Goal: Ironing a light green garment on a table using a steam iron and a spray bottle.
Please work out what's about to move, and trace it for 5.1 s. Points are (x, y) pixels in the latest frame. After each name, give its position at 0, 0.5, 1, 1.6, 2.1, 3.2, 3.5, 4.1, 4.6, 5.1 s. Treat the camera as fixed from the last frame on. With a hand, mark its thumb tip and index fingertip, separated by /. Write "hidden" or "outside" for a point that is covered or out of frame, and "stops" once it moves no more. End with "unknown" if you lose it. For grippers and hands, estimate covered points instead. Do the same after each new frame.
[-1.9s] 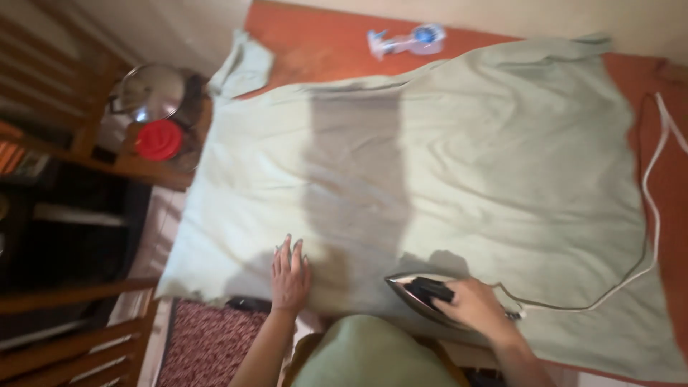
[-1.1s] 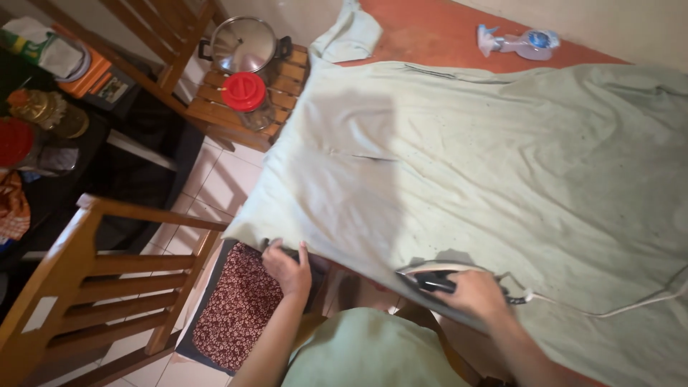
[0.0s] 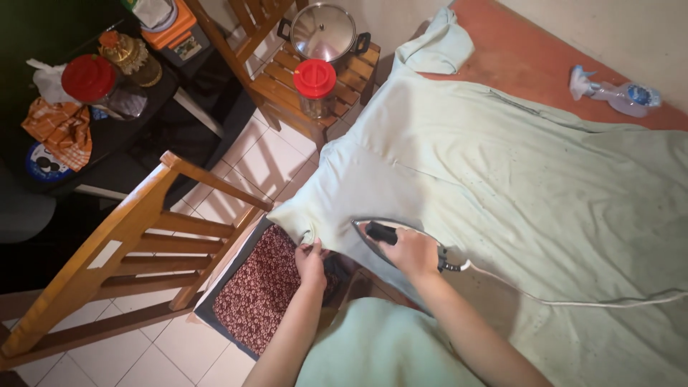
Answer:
steam iron with black handle: (398, 243) (436, 230) (470, 237) (506, 243) (554, 286) (548, 276) (470, 267) (549, 256) (499, 190) (435, 168)
light green garment: (500, 215) (502, 215) (513, 228) stops
left hand: (317, 237)/(311, 241) (325, 235)/(320, 244) (398, 217)/(396, 190) (398, 222)/(397, 194) (398, 222)/(399, 194) (396, 219)/(395, 192) (393, 212)/(392, 186) (392, 207)/(391, 182) (393, 207)/(391, 179) (393, 202)/(388, 176)
right hand: (378, 243)/(396, 239) (416, 212)/(441, 222) (455, 215)/(477, 234) (499, 222)/(514, 248) (550, 268)/(560, 289) (542, 259)/(548, 282) (453, 258)/(467, 265) (540, 237)/(561, 266) (482, 190)/(498, 194) (420, 164)/(433, 164)

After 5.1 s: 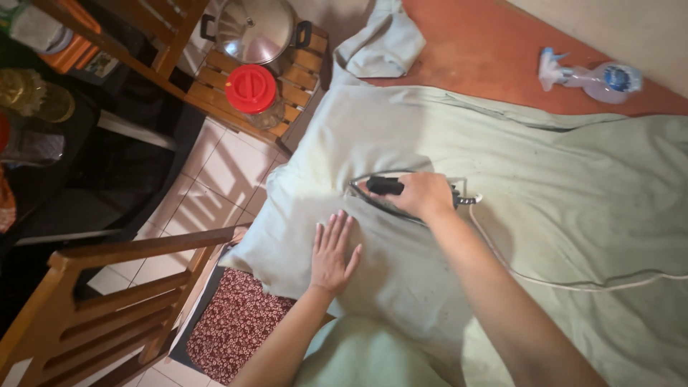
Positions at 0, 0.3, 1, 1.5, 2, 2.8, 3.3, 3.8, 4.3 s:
steam iron with black handle: (402, 196) (456, 186) (507, 236) (505, 297) (422, 250) (502, 308) (466, 367) (415, 333) (361, 286)
left hand: (360, 247)/(349, 216) (381, 225)/(377, 194) (386, 224)/(382, 193) (369, 237)/(360, 206) (366, 236)/(357, 206) (367, 255)/(360, 226) (322, 306)/(305, 285) (305, 287)/(305, 285) (296, 289)/(302, 290)
right hand: (383, 197)/(401, 188) (440, 164)/(466, 177) (494, 224)/(511, 243) (481, 294)/(497, 298) (402, 242)/(421, 251) (481, 307)/(491, 304) (446, 373)/(465, 370) (394, 343)/(412, 332) (338, 282)/(364, 279)

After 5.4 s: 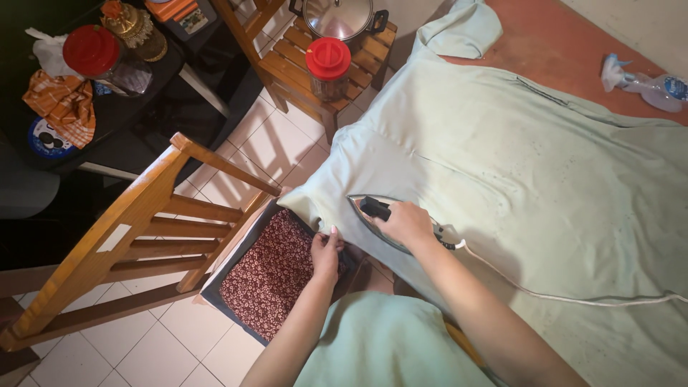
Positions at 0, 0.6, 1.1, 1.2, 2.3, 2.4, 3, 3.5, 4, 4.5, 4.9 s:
steam iron with black handle: (390, 223) (391, 236) (390, 238) (390, 238) (434, 284) (447, 290) (532, 354) (521, 302) (641, 336) (591, 334) (510, 294)
light green garment: (511, 210) (513, 213) (510, 212) (511, 212) (544, 240) (546, 252) stops
left hand: (334, 228)/(334, 234) (332, 227)/(335, 231) (331, 226)/(333, 233) (332, 226)/(334, 233) (348, 224)/(328, 231) (364, 225)/(335, 225) (462, 254)/(469, 224) (460, 249)/(465, 220) (458, 248)/(467, 220) (462, 244)/(468, 218) (449, 224)/(453, 206)
right hand: (375, 222)/(391, 220) (376, 243)/(393, 241) (374, 244)/(391, 240) (375, 243)/(392, 239) (415, 287)/(431, 289) (427, 292)/(443, 297) (512, 342)/(526, 359) (507, 285)/(520, 298) (649, 310)/(651, 343) (568, 315)/(564, 307) (493, 284)/(514, 289)

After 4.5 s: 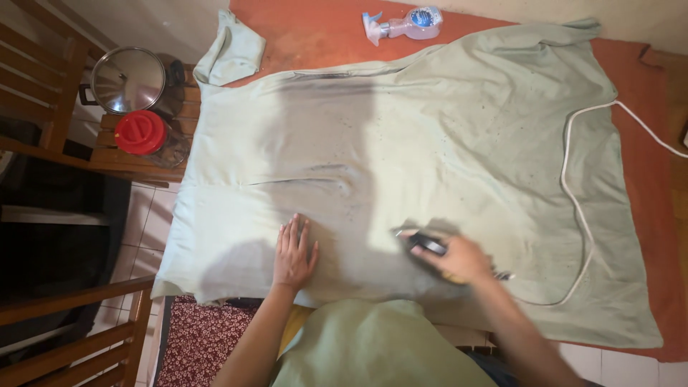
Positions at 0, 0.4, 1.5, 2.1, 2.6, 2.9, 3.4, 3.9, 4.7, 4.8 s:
steam iron with black handle: (442, 254) (374, 260) (358, 283) (462, 306) (422, 317) (430, 316) (486, 308) (467, 296) (456, 280) (450, 270)
left hand: (316, 244)/(305, 220) (294, 235)/(288, 218) (295, 238)/(286, 218) (386, 257)/(391, 232) (388, 257)/(393, 233) (388, 257)/(393, 233) (387, 257)/(392, 232) (389, 253)/(393, 236) (384, 248)/(390, 233) (382, 247)/(389, 234)
right hand: (414, 253)/(419, 242) (356, 262)/(375, 254) (340, 292)/(361, 290) (444, 305)/(463, 308) (402, 340)/(422, 333) (412, 338)/(431, 333) (465, 311)/(484, 316) (449, 285)/(468, 296) (441, 274)/(459, 282) (434, 263)/(451, 270)

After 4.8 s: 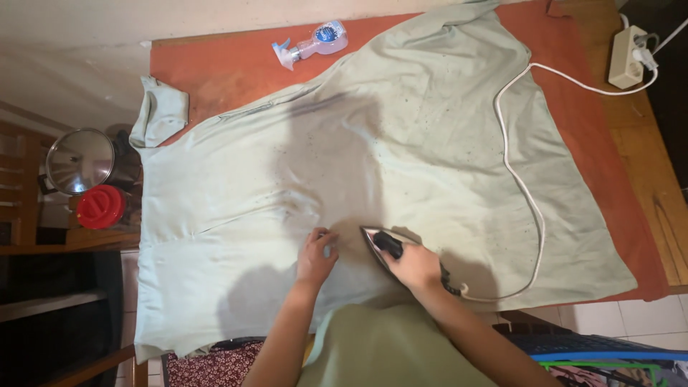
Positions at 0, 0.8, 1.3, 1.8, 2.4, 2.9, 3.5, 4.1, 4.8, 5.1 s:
steam iron with black handle: (399, 255) (432, 189) (353, 232) (348, 181) (392, 164) (391, 164) (391, 164) (427, 168) (436, 182) (438, 186)
left hand: (332, 250)/(335, 236) (326, 250)/(330, 236) (291, 241)/(285, 228) (291, 237)/(287, 220) (324, 225)/(319, 204) stops
right hand: (380, 252)/(402, 255) (417, 169)/(442, 181) (330, 235)/(344, 223) (327, 168)/(355, 175) (376, 148)/(402, 157) (374, 147)/(401, 160) (375, 146)/(401, 158) (413, 148)/(439, 160) (423, 163)/(448, 175) (425, 167)/(452, 179)

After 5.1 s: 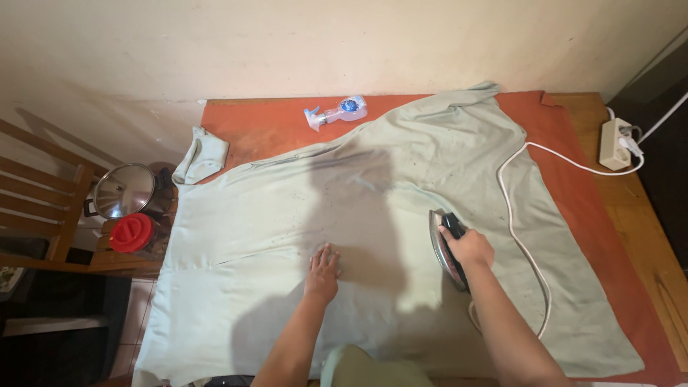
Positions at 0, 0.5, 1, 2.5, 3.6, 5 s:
steam iron with black handle: (450, 248) (453, 251) (455, 252) (454, 266) (504, 260) (547, 296)
left hand: (339, 272)/(337, 251) (339, 270)/(337, 249) (339, 269)/(337, 249) (347, 270)/(339, 251) (381, 276)/(379, 249) (418, 281)/(424, 254)
right hand: (440, 229)/(464, 243) (442, 233)/(466, 246) (442, 233)/(466, 248) (439, 255)/(454, 249) (487, 250)/(515, 261) (534, 278)/(561, 301)

